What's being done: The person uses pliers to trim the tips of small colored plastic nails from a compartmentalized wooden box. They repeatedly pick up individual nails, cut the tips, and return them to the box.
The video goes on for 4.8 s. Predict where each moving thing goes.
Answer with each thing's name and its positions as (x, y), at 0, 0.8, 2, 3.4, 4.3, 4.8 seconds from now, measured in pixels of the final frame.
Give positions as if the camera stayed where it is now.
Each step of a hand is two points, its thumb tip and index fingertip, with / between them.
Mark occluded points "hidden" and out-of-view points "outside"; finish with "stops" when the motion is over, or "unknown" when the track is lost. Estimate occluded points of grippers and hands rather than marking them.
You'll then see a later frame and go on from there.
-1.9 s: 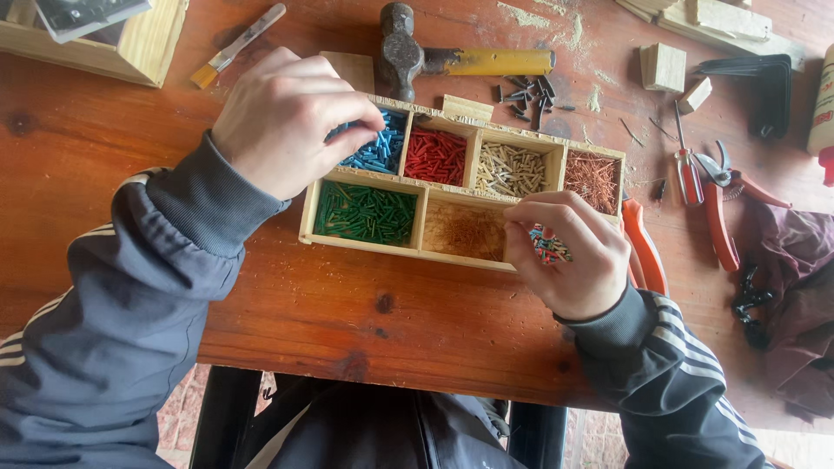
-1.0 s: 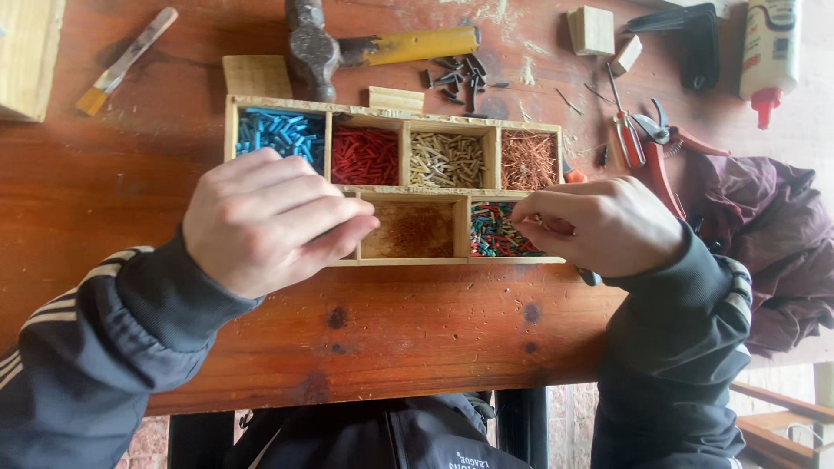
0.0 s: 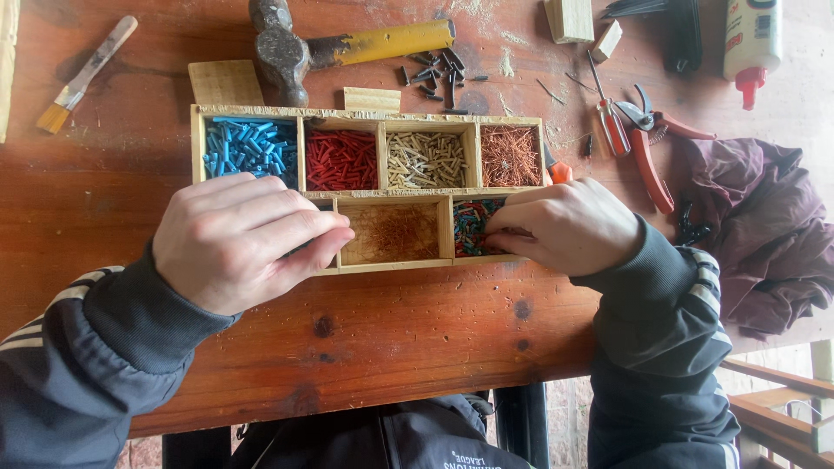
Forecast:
orange and black combination pliers: (562, 177) (562, 177) (562, 177) (620, 167) (447, 236) (441, 239)
small red plastic nail: hidden (480, 213) (387, 229) (366, 207) stops
left hand: (350, 222)/(317, 234) (358, 217)/(329, 216) (383, 241)/(386, 236) (352, 214)/(357, 206) (356, 215)/(356, 212) (357, 215)/(358, 219)
right hand: (495, 234)/(490, 229) (492, 213)/(490, 215) (526, 188)/(529, 190) (608, 205)/(584, 158) (459, 279)/(428, 245) (452, 281)/(427, 262)

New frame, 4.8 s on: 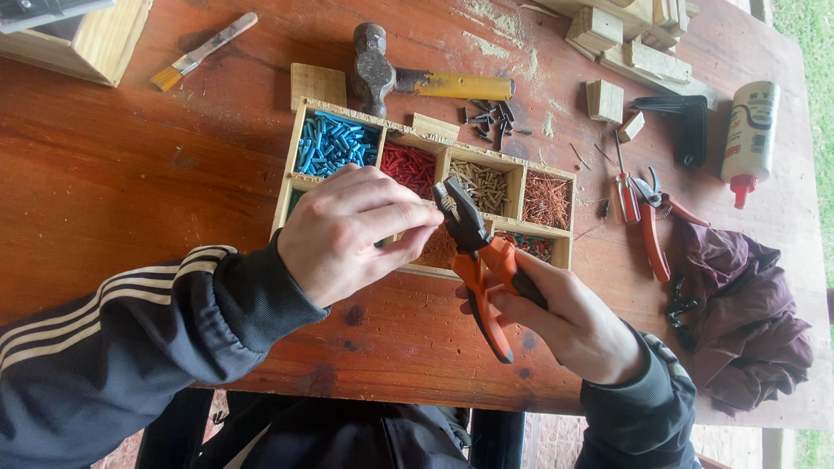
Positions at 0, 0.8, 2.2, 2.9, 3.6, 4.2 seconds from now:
orange and black combination pliers: (485, 258) (489, 263) (540, 265) (524, 272) (608, 229) (641, 187)
small red plastic nail: (443, 218) (438, 218) (447, 236) hidden hidden hidden
left hand: (434, 218)/(436, 220) (426, 215)/(429, 219) (435, 239)/(436, 235) (415, 219)/(420, 219) (416, 187)/(397, 182) (499, 244)/(486, 252)
right hand: (493, 293)/(469, 275) (497, 293)/(478, 284) (564, 290)/(557, 294) (550, 301)/(537, 294) (621, 264)/(581, 233) (638, 217)/(608, 180)

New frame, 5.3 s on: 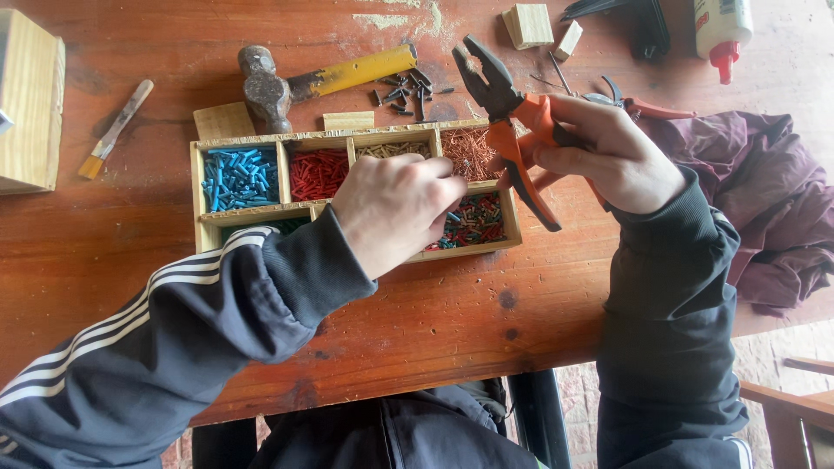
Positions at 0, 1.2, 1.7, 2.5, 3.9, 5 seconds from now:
orange and black combination pliers: (519, 125) (421, 237) (415, 244) (411, 249) stops
left hand: (440, 204)/(433, 205) (334, 213)/(332, 218) (336, 211)/(333, 212) (336, 218)/(338, 212) (340, 223)/(340, 231) (350, 225)/(342, 223)
right hand: (533, 156)/(513, 126) (438, 263)/(416, 242) (434, 275)/(410, 222) (424, 278)/(399, 227) (431, 286)/(412, 243) (429, 284)/(407, 244)

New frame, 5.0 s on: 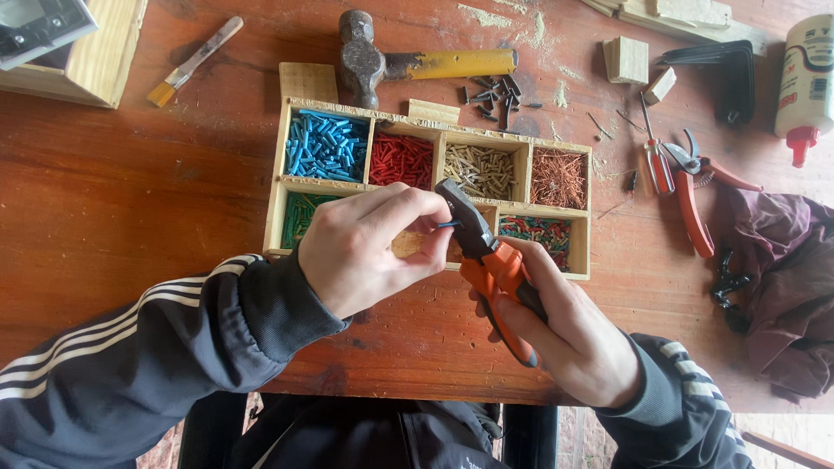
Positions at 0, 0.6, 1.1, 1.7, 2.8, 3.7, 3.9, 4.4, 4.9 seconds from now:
small blue plastic nail: (446, 224) (432, 215) (434, 207) (432, 206) (452, 217) hidden hidden hidden hidden
left hand: (441, 224)/(439, 221) (417, 217)/(426, 220) (424, 216)/(431, 207) (422, 213)/(429, 207) (437, 215)/(461, 183) (465, 237)/(485, 223) (483, 263)/(496, 235) (476, 253)/(499, 240) (460, 235)/(483, 230)
right hand: (503, 301)/(484, 254) (502, 294)/(478, 262) (502, 300)/(480, 264) (504, 300)/(482, 262) (508, 290)/(483, 273) (505, 311)/(495, 255) (503, 311)/(491, 257) (502, 313)/(493, 259) (504, 307)/(495, 251)

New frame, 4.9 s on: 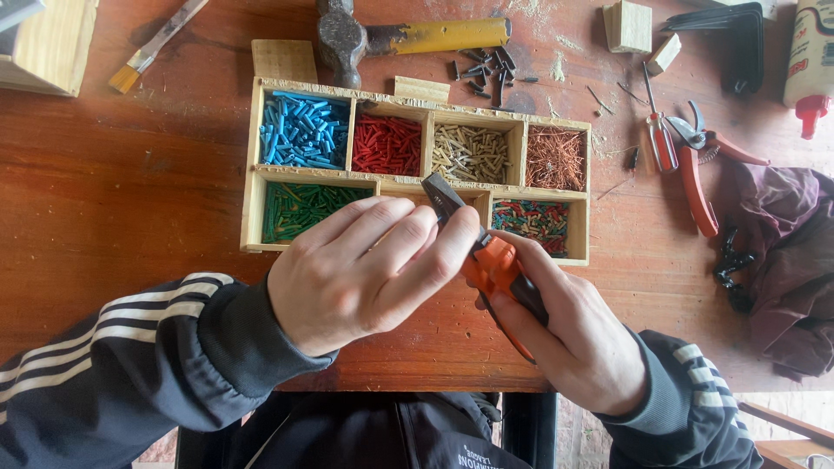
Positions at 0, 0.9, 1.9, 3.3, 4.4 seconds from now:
left hand: (446, 224)/(470, 218) (444, 226)/(464, 217) (451, 248)/(471, 232) (424, 205)/(429, 207) (427, 217)/(429, 225)
right hand: (497, 297)/(487, 238) (501, 300)/(484, 232) (496, 309)/(486, 232) (507, 293)/(496, 253) (495, 296)/(486, 246)

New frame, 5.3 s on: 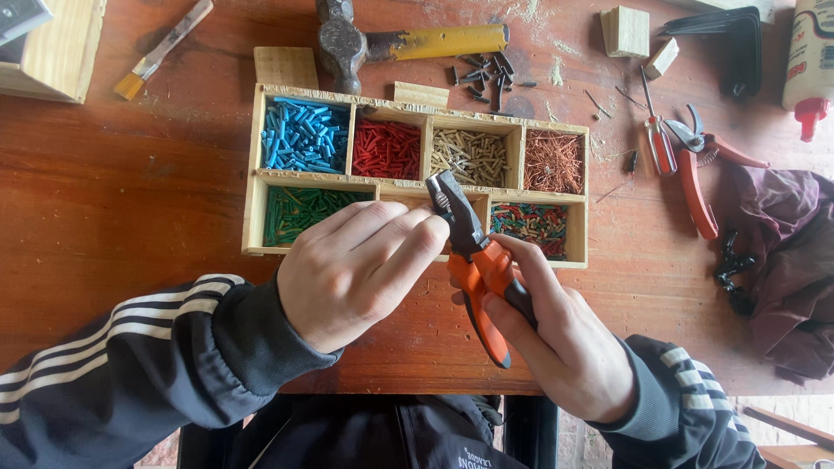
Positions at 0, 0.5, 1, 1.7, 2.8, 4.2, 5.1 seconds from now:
left hand: (423, 224)/(436, 230) (433, 228)/(438, 239) (429, 226)/(435, 236) (412, 221)/(426, 232) (425, 216)/(437, 204) (428, 238)/(429, 237) (427, 237)/(425, 236)

